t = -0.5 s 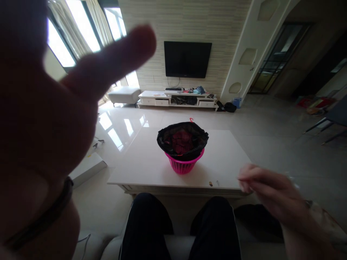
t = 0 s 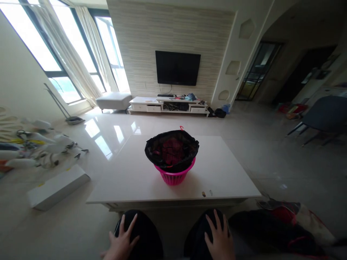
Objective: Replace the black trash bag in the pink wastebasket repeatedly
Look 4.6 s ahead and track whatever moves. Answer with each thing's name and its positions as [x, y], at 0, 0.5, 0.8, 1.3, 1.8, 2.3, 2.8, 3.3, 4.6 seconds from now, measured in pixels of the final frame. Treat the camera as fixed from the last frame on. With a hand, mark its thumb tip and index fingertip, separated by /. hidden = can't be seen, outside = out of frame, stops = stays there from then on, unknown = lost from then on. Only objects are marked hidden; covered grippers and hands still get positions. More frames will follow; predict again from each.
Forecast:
black drawstring trash bag: [172, 150] [172, 150] [172, 150] [172, 151] [173, 153] [175, 152] [175, 150] [173, 153] [169, 163]
right hand: [209, 234]/[207, 217] [206, 231]/[203, 216] [196, 186]/[191, 177] [186, 163]/[187, 162] [194, 142]/[192, 142] [209, 146]/[202, 144] [205, 145]/[201, 143] [194, 171]/[190, 166] unknown

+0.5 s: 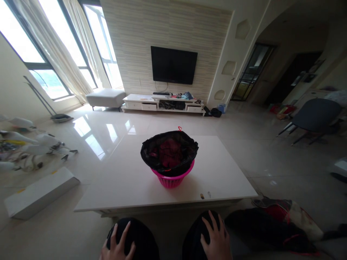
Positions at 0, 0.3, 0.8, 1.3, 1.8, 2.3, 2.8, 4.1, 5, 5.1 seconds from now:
black drawstring trash bag: [169, 152] [169, 152] [170, 153] [170, 155] [173, 154] [173, 152] [171, 156] [167, 166] [163, 164] [165, 166]
left hand: [130, 244]/[128, 225] [147, 200]/[151, 190] [162, 154]/[164, 152] [157, 138]/[161, 137] [148, 132]/[153, 133] [148, 133]/[152, 131] unknown
right hand: [205, 237]/[202, 220] [196, 191]/[190, 181] [185, 167]/[186, 166] [192, 144]/[191, 144] [208, 148]/[201, 146] [204, 147]/[200, 145] [193, 175]/[189, 169] unknown

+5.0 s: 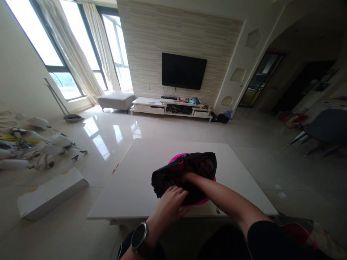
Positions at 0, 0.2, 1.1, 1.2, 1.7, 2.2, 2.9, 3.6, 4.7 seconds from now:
pink plastic wastebasket: [191, 184] [191, 184] [188, 196] [190, 198] [190, 198] [187, 189] stops
black drawstring trash bag: [183, 175] [185, 177] [186, 175] [186, 175] [189, 177] [189, 181] stops
left hand: [187, 205]/[189, 198] [178, 184]/[182, 179] [166, 165]/[165, 165] [161, 164]/[161, 162] [173, 201]/[173, 199] [173, 209]/[176, 211] [152, 219]/[151, 210] [145, 245]/[141, 231] [145, 244]/[140, 232]

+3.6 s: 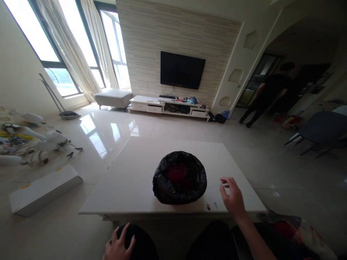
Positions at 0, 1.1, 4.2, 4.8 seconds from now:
black drawstring trash bag: [268, 238] [268, 238] [260, 231] [298, 250]
right hand: [219, 187]/[218, 184] [218, 238]/[220, 224] [269, 238]/[273, 241] [332, 238]/[335, 248]

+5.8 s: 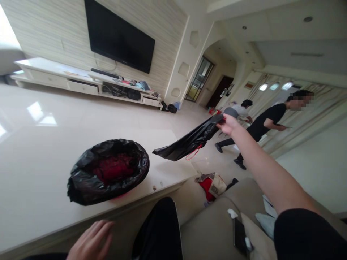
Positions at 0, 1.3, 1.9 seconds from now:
black drawstring trash bag: [191, 141] [182, 144] [187, 153]
left hand: [106, 232]/[114, 224] [172, 168]/[173, 162] [175, 160]/[176, 163]
right hand: [221, 115]/[218, 114] [193, 141]/[188, 130] [191, 146]/[191, 144]

